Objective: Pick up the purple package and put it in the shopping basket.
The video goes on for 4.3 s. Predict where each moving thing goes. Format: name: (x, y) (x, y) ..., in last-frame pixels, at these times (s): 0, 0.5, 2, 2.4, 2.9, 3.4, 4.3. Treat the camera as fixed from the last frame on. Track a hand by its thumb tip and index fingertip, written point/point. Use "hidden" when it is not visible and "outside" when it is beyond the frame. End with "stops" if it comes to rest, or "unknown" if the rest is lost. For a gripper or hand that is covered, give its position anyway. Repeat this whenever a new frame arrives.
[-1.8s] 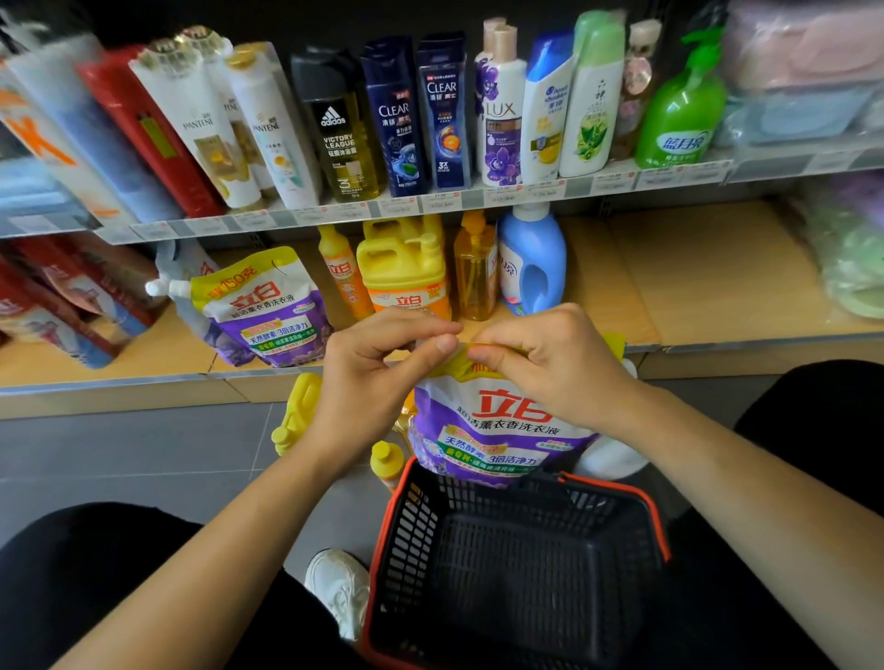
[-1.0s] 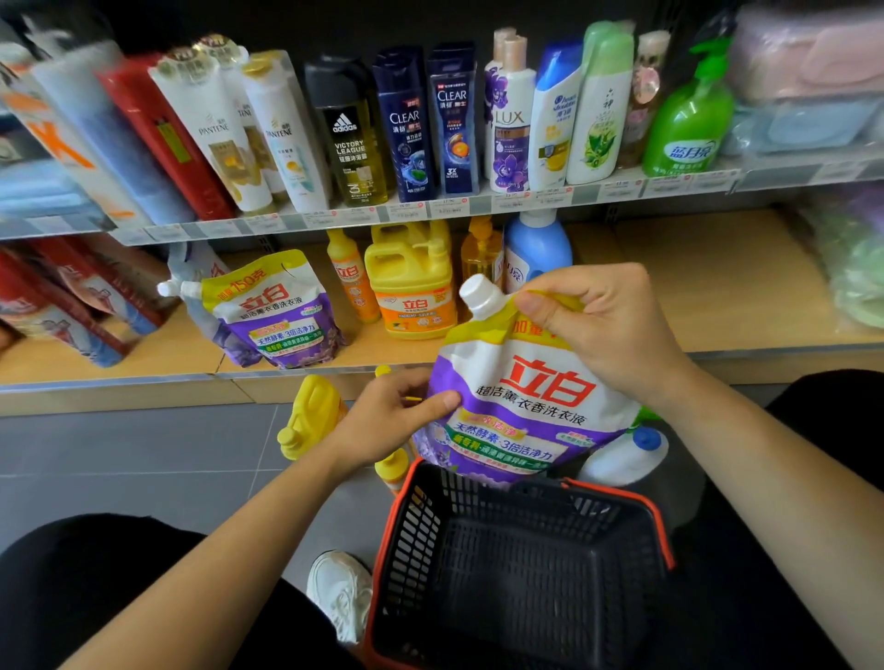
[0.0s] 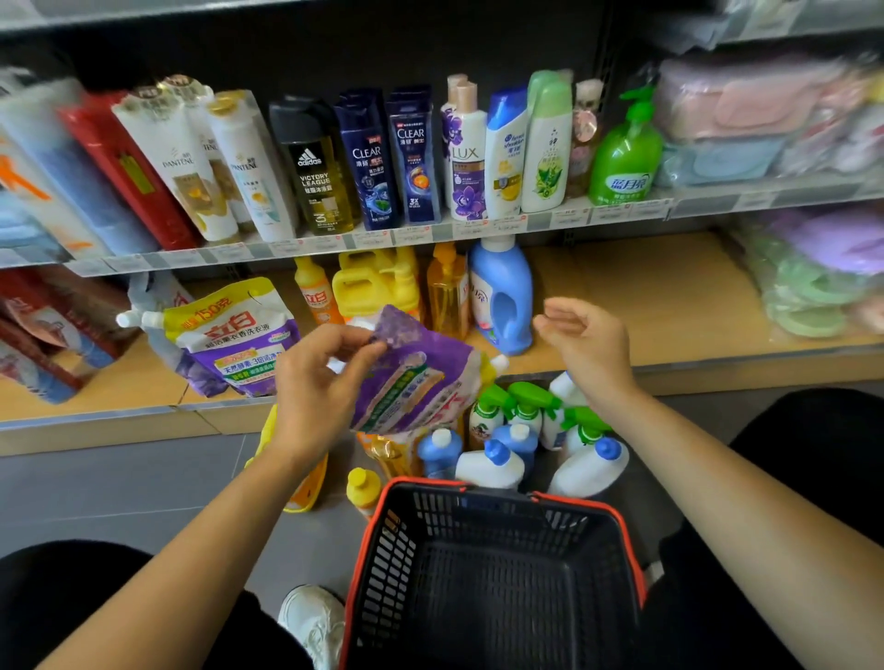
purple and yellow detergent pouch: (417, 380) (451, 422) (450, 424) (436, 433) (428, 376) (343, 345) (241, 331)
left hand: (378, 344)/(373, 343) (431, 362)/(425, 351) (418, 389)/(386, 440) (413, 460)/(404, 436) (331, 456)/(350, 420) (329, 418)/(336, 403) (222, 275)/(212, 274)
right hand: (536, 322)/(542, 304) (447, 350)/(448, 338) (476, 353)/(467, 344) (469, 354)/(461, 348) (454, 302)/(454, 299) (371, 254)/(368, 247) (289, 313)/(300, 248)

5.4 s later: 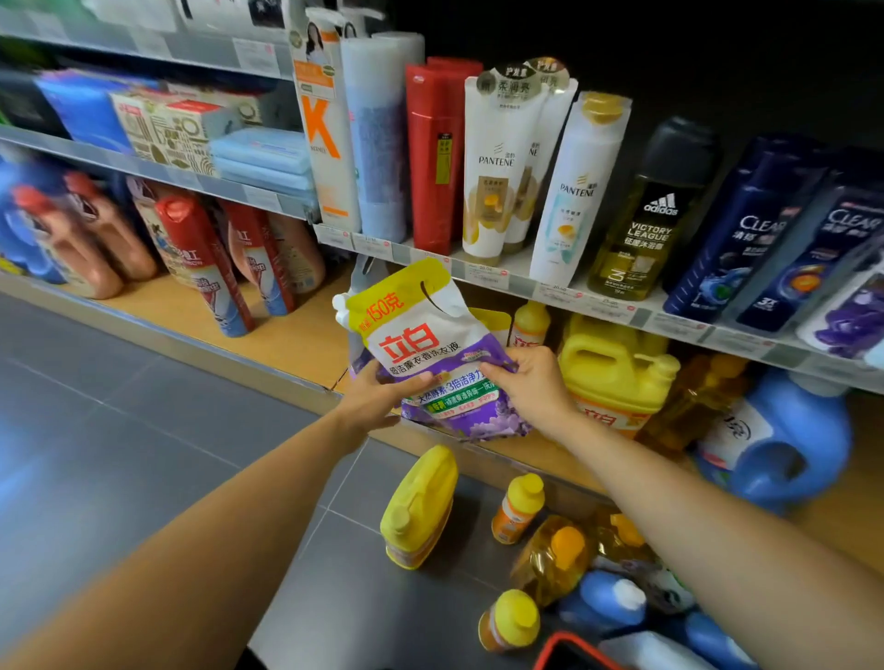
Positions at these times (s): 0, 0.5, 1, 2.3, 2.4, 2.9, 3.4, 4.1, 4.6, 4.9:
purple and yellow detergent pouch: (431, 356) (448, 350) (449, 370) (434, 351) stops
pale lavender fabric softener pouch: (359, 325) (359, 325) (359, 325) (322, 369) (312, 390) (521, 499) outside outside outside outside
small white screw cap: hidden hidden hidden (297, 278) (310, 287) (523, 365) outside outside outside outside
left hand: (431, 372)/(415, 366) (438, 360)/(430, 347) (441, 375)/(413, 372) (305, 306)/(313, 323) (303, 316)/(308, 335) (496, 405)/(494, 434) outside outside outside outside
right hand: (482, 367)/(480, 362) (482, 367)/(486, 365) (474, 397)/(482, 398) (459, 417)/(467, 384) (455, 410)/(461, 385) (555, 431)/(548, 409) outside outside outside outside

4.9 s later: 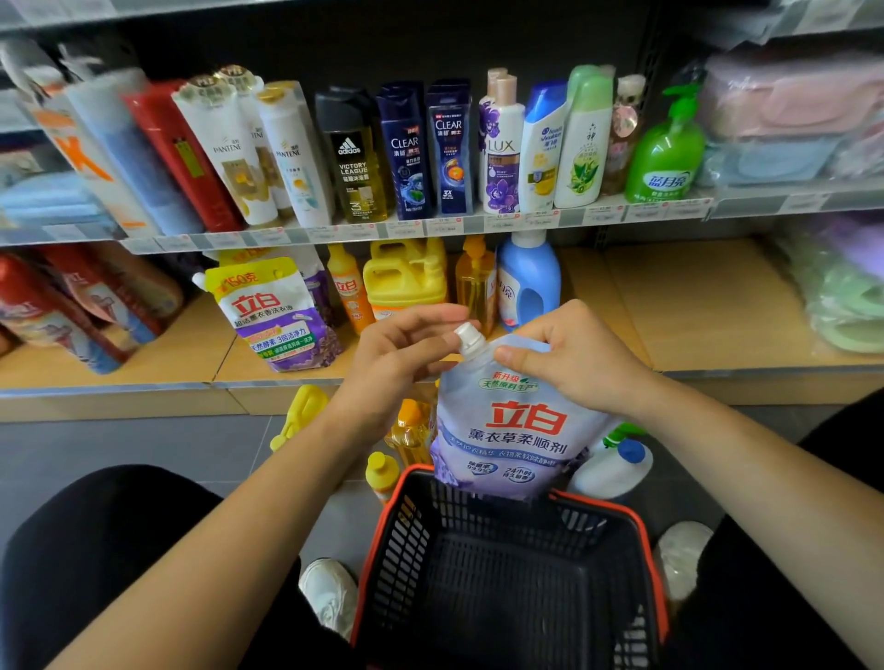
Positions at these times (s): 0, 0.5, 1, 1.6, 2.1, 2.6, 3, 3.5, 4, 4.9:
pale lavender fabric softener pouch: (514, 421) (513, 423) (512, 421) (512, 423) (513, 423) (511, 424) (511, 424) (512, 426) (510, 431) (519, 441)
small white screw cap: (468, 336) (464, 338) (460, 337) (441, 326) (451, 333) (456, 345) (455, 346) (457, 345) (460, 349) (476, 352)
left hand: (457, 340)/(465, 313) (441, 334)/(466, 318) (439, 329)/(458, 308) (432, 315)/(455, 310) (441, 331)/(458, 308) (440, 358)/(457, 309) (444, 335)/(455, 305) (448, 344)/(455, 329) (453, 348)/(462, 330) (463, 388)/(471, 357)
right hand: (494, 349)/(529, 370) (491, 349)/(517, 365) (493, 351)/(517, 369) (489, 352)/(515, 368) (488, 353)/(516, 369) (487, 354)/(516, 368) (484, 357)/(515, 372) (485, 357)/(507, 373) (486, 359)/(510, 371) (512, 362)/(506, 366)

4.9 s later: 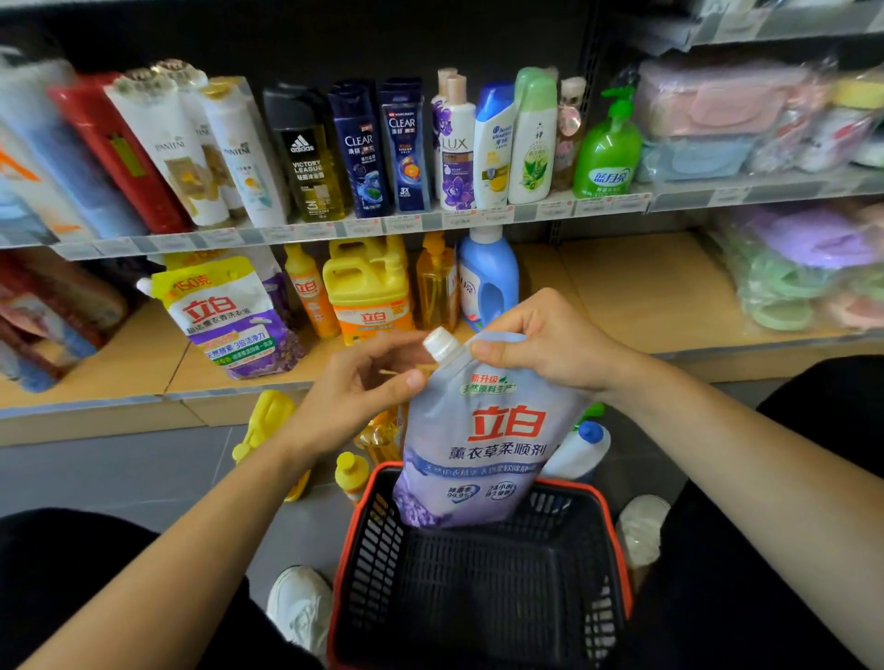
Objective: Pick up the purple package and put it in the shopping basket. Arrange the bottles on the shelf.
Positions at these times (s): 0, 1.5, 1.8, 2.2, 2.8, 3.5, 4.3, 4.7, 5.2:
pale lavender fabric softener pouch: (486, 431) (463, 588) (449, 565) stops
small yellow dish soap bottle: (352, 475) (352, 475) (345, 471) (336, 467) (262, 410) (206, 352) (202, 335) (202, 331) (211, 308)
small yellow dish soap bottle: hidden (349, 408) (349, 408) (349, 408) (345, 411) (300, 314) (297, 317) (293, 320) (285, 301)
small white screw cap: (439, 343) hidden hidden (525, 523) stops
left hand: (428, 378)/(434, 347) (391, 545)/(396, 547) (372, 465)/(374, 461) (353, 475)/(350, 452) (285, 396)/(281, 382) (230, 327)/(231, 309) (226, 313)/(228, 295) (225, 310)/(229, 291) (236, 295)/(245, 276)
right hand: (475, 351)/(468, 354) (542, 543)/(530, 544) (489, 518)/(485, 511) (394, 433)/(384, 419) (341, 397)/(332, 381) (283, 271)/(307, 271) (285, 288)/(276, 275) (284, 283)/(273, 274) (284, 324)/(287, 291)

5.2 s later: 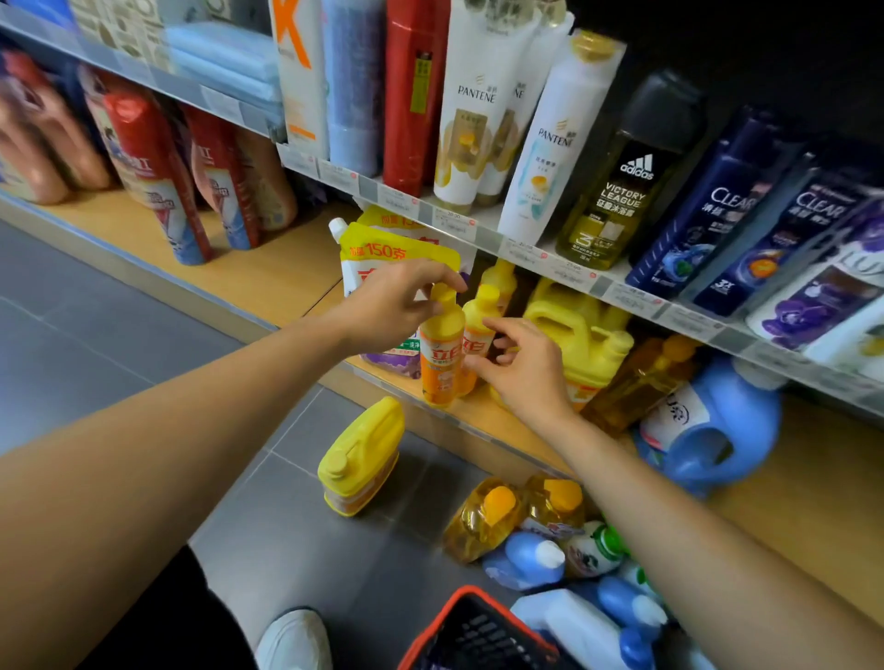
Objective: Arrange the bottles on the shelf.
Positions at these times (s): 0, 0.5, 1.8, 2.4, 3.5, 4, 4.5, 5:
small yellow dish soap bottle: (441, 348) (476, 356) (484, 340) (499, 337) stops
small yellow dish soap bottle: (478, 329) (510, 307) stops
large yellow dish soap jug: (360, 456) (360, 456) (360, 456) (364, 456) (446, 437) (527, 397) (553, 393) (554, 379)
large yellow dish soap jug: (573, 343) (573, 343) (561, 360) (579, 320) stops
left hand: (441, 305)/(461, 287) (484, 326)/(479, 295) (487, 335)/(477, 301) (393, 423)/(368, 407) (444, 370)/(442, 370) (505, 403)/(475, 350) (533, 379)/(508, 352) (529, 395)/(525, 345)
right hand: (464, 358)/(484, 318) (442, 376)/(469, 342) (532, 419)/(538, 346) (484, 522)/(473, 489) (487, 429)/(491, 407) (570, 383)/(579, 356) (592, 384)/(601, 352) (592, 378)/(600, 356)

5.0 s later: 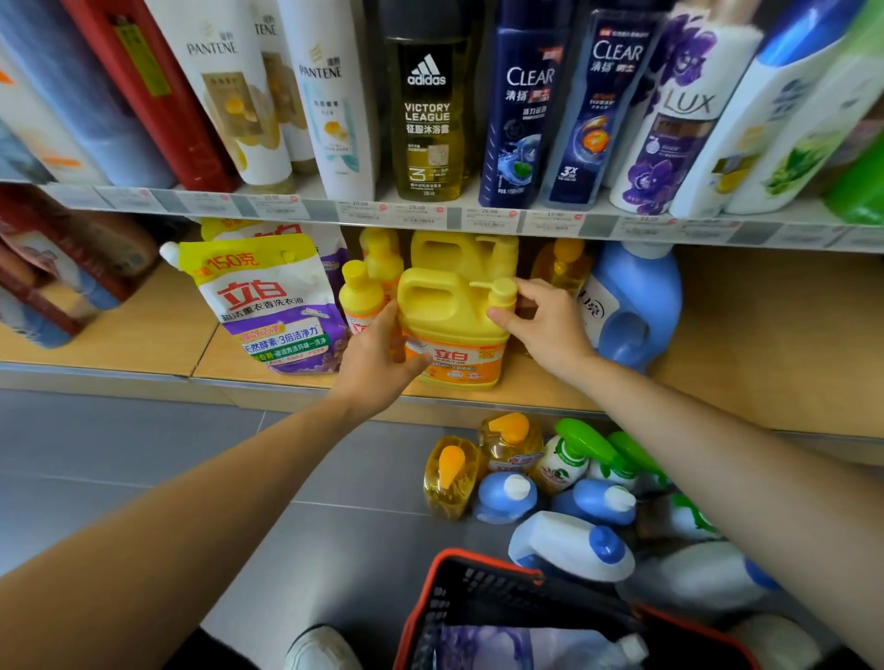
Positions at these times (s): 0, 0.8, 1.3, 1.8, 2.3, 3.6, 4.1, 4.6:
amber pump bottle: (450, 475) (452, 478) (423, 459) (441, 420) (441, 427) (430, 432) (436, 433) (443, 436)
amber pump bottle: (510, 442) (513, 446) (563, 379) (570, 345) (616, 335) (616, 328) (616, 333) (549, 336)
large blue laundry detergent bottle: (631, 304) (631, 304) (631, 304) (631, 304) (631, 304) (631, 304) (671, 297) (651, 302)
left hand: (435, 352)/(417, 303) (451, 492)/(446, 456) (457, 442)/(439, 419) (457, 402)/(446, 375) (459, 410)/(451, 389) (447, 411)/(436, 391) (453, 419)/(443, 399) (465, 424)/(461, 403)
right hand: (491, 311)/(494, 285) (515, 436)/(508, 416) (576, 322)/(581, 314) (593, 293)/(592, 286) (647, 285)/(655, 287) (554, 367)/(554, 324) (612, 349)/(642, 326) (554, 361)/(569, 329)

